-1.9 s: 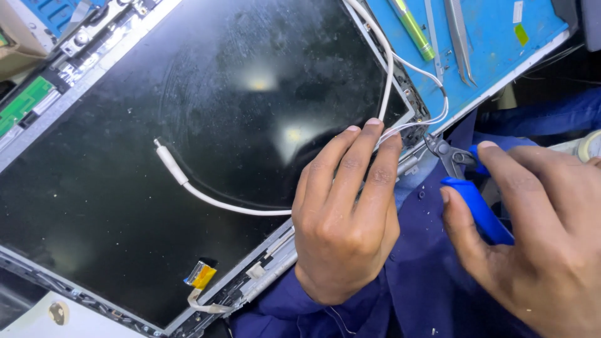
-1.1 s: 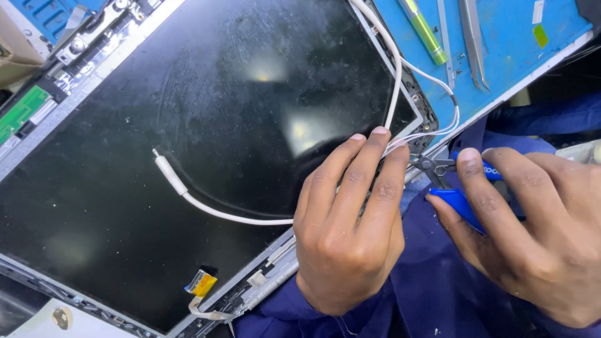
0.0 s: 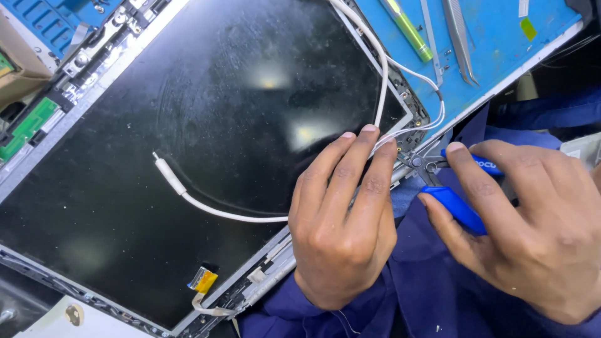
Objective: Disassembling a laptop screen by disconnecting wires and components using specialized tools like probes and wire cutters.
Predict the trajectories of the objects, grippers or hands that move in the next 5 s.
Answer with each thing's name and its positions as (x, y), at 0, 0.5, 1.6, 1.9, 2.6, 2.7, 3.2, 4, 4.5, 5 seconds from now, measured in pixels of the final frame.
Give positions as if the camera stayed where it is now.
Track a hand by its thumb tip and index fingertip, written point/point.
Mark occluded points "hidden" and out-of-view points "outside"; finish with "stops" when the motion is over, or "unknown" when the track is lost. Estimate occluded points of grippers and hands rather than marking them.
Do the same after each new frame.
blue-handled wire cutters: (455, 181) (449, 180) (448, 161) (446, 163) (445, 165) (444, 165) (457, 164) (454, 166) (461, 149) (454, 149)
right hand: (423, 193)/(454, 152) (422, 195)/(449, 159) (433, 184)/(442, 131) (436, 184)/(444, 137) (432, 189)/(447, 150) (432, 187)/(449, 148) (436, 183)/(459, 134) (439, 183)/(459, 146) (451, 175)/(447, 112) (457, 180)/(454, 120)

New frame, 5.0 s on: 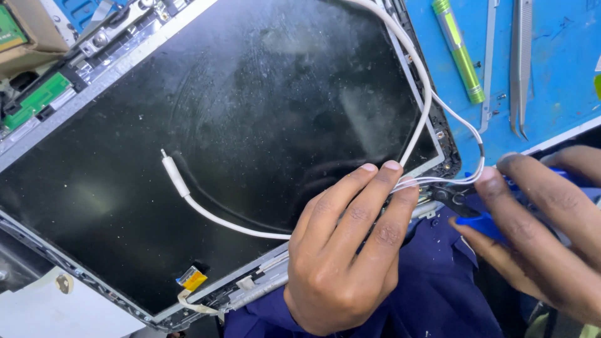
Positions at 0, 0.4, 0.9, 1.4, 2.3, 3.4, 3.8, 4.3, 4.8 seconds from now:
blue-handled wire cutters: (481, 205) (481, 214) (478, 217) (477, 210) (476, 207) (471, 220) (470, 221) (476, 219) (471, 220)
right hand: (475, 238)/(488, 175) (458, 231)/(490, 183) (453, 240)/(489, 200) (475, 242)/(480, 197) (460, 241)/(478, 195) (445, 230)/(485, 201) (447, 236)/(480, 209) (449, 234)/(493, 199) (447, 238)/(484, 207)

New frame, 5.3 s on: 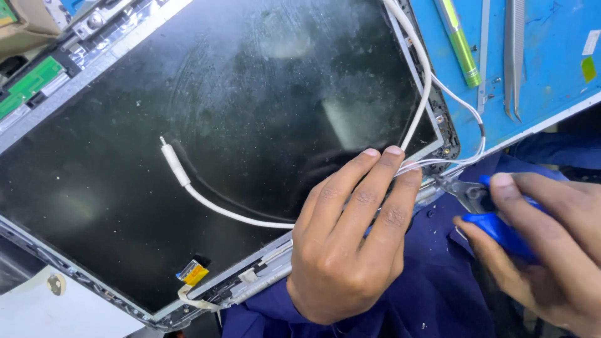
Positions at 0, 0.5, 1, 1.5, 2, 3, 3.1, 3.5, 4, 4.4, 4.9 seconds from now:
blue-handled wire cutters: (494, 206) (478, 205) (474, 208) (506, 206) (533, 160) (534, 151) (534, 153) (532, 155) (524, 151) (521, 146) (528, 145)
left hand: (402, 189)/(416, 171) (399, 186)/(413, 169) (395, 194)/(414, 171) (397, 193)/(413, 175) (422, 173)/(420, 169) (426, 158)/(423, 160) (425, 157)/(422, 160) (423, 155)/(421, 160) (425, 156)/(412, 170) (424, 154)/(406, 178) (428, 153)/(409, 174)
right hand: (460, 221)/(494, 183) (446, 220)/(477, 177) (445, 222)/(477, 186) (470, 220)/(505, 176) (499, 190)/(515, 122) (523, 185)/(517, 115) (524, 183)/(517, 118) (509, 184)/(527, 109) (513, 183)/(512, 117) (559, 162)/(512, 121) (580, 171)/(505, 132)

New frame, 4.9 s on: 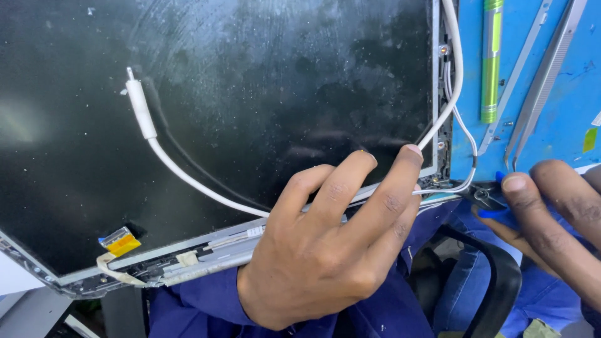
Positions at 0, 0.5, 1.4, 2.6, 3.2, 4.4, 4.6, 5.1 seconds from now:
blue-handled wire cutters: (505, 199) (508, 222) (473, 252) (463, 251) (467, 249) (493, 240) (485, 235) (474, 232)
left hand: (423, 188)/(394, 204) (420, 195)/(388, 214) (400, 201)/(383, 205) (404, 207)/(400, 209) (408, 204)/(397, 209) (415, 202)/(402, 210) (414, 197)/(396, 209) (416, 191)/(403, 204)
right hand: (543, 237)/(488, 181) (483, 248)/(524, 190) (428, 249)/(489, 225) (423, 243)/(479, 230) (424, 241)/(489, 226) (456, 245)/(514, 193) (450, 240)/(505, 196) (449, 245)/(500, 202)

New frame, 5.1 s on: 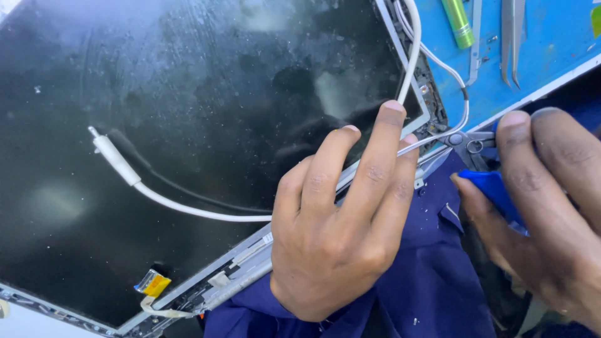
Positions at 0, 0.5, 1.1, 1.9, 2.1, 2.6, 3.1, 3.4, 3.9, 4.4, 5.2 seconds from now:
blue-handled wire cutters: (496, 160) (500, 154) (499, 151) (506, 157) (504, 156) (505, 154) (522, 154) (512, 152) (511, 147) (524, 152) (508, 156)
left hand: (411, 137)/(405, 155) (409, 140)/(404, 155) (409, 138)/(404, 155) (411, 137)/(404, 152) (412, 138)/(403, 154) (414, 139)/(403, 158) (416, 136)/(407, 153) (417, 134)/(409, 149) (417, 134)/(410, 149) (419, 131)/(404, 157) (417, 140)/(415, 146)
right hand: (474, 181)/(514, 119) (480, 177)/(510, 117) (480, 174)/(508, 116) (475, 182)/(512, 110) (476, 182)/(512, 111) (478, 176)/(512, 119) (495, 189)/(517, 99) (488, 183)/(513, 102) (488, 174)/(513, 103) (493, 185)/(526, 100) (483, 185)/(520, 124)

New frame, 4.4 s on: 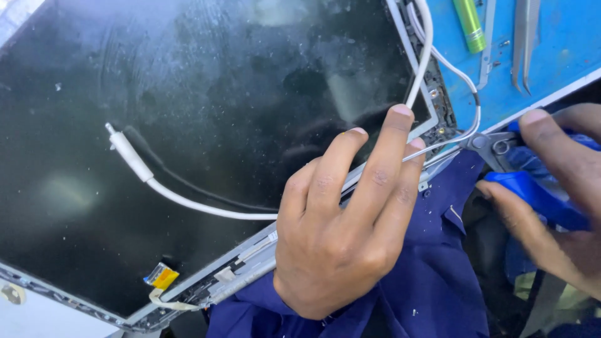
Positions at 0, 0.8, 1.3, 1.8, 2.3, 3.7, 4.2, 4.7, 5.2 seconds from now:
blue-handled wire cutters: (525, 161) (509, 164) (543, 141) (550, 104) hidden hidden (551, 90) (559, 96) (551, 91)
left hand: (421, 140)/(406, 164) (419, 148)/(417, 154) (421, 145)/(415, 154) (421, 140)/(414, 154) (413, 141)/(399, 158) (410, 140)/(398, 164) (404, 139)/(395, 164) (409, 145)/(396, 158) (408, 143)/(395, 140)
right hand: (494, 192)/(528, 110) (484, 191)/(522, 133) (531, 184)/(528, 76) (550, 137)/(512, 82) unknown

